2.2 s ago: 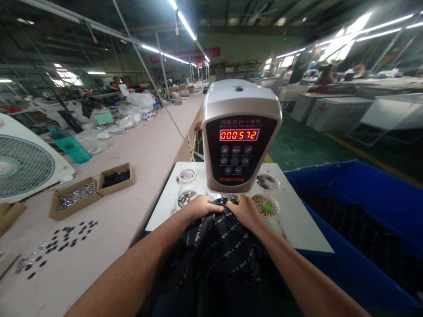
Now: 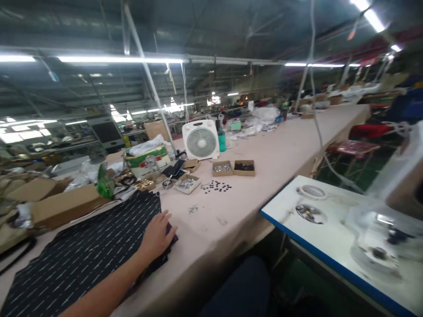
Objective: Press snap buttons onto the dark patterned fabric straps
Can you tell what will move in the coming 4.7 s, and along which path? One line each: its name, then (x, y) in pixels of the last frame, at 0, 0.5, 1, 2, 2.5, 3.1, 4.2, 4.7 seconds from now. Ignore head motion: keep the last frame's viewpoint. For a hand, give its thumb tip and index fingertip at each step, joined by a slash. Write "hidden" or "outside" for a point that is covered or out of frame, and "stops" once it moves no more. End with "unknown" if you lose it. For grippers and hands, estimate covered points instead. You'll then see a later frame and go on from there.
dark patterned fabric piece: (89, 251) (88, 264) (150, 276) (215, 306) (214, 300) (218, 298) hidden hidden
left hand: (175, 229)/(172, 219) (130, 232)/(134, 229) (220, 292)/(224, 262) (221, 246)/(227, 249) (236, 265)/(235, 259) (231, 256)/(235, 263) unknown

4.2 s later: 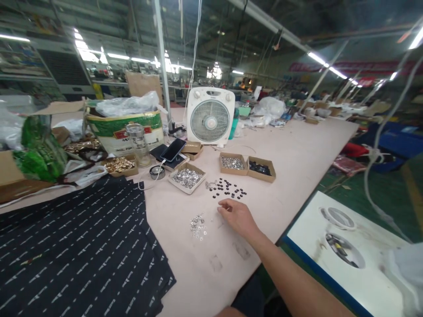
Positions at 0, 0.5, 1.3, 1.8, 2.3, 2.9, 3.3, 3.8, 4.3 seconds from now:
small black snap button: hidden (213, 197) outside outside outside outside hidden hidden hidden
right hand: (221, 209)/(218, 207) (215, 196)/(214, 199) outside outside outside unknown

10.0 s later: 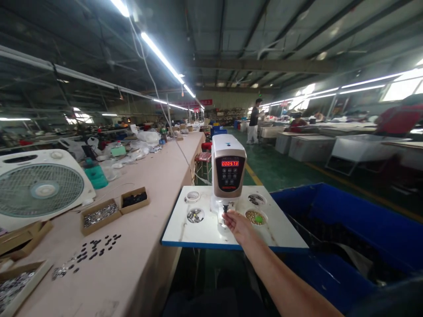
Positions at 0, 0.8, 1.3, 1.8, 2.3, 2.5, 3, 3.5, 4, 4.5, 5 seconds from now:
dark patterned fabric piece: hidden hidden (224, 310) (223, 271) (221, 258) (221, 258) (221, 260) stops
right hand: (224, 211)/(228, 212) outside/(196, 287) (231, 294)/(222, 291) (227, 225)/(225, 227) (226, 214)/(229, 220) (227, 214)/(230, 220) (226, 214)/(228, 218) (227, 214)/(227, 219) (225, 215)/(226, 219) (229, 213)/(228, 219) (228, 213)/(228, 215)

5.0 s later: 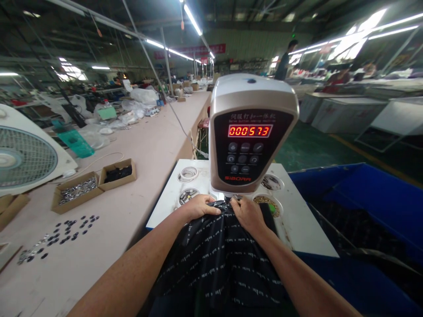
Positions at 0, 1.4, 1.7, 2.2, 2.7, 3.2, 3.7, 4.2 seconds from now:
dark patterned fabric piece: (218, 260) (407, 240) (418, 271) hidden hidden hidden hidden hidden
right hand: (233, 198)/(232, 199) outside (389, 259)/(388, 247) unknown

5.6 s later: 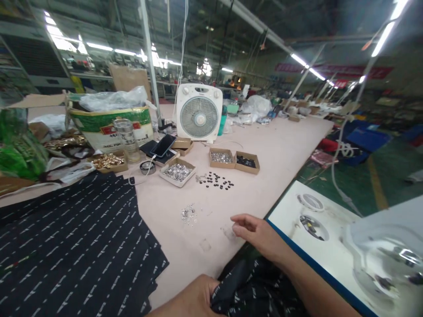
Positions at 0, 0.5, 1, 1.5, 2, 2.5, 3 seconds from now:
dark patterned fabric piece: (251, 291) (248, 301) (245, 311) outside outside outside outside
small black snap button: hidden (227, 187) (231, 201) outside outside outside hidden
right hand: (234, 227)/(230, 223) (228, 188)/(227, 190) (232, 200)/(232, 204) outside outside outside outside

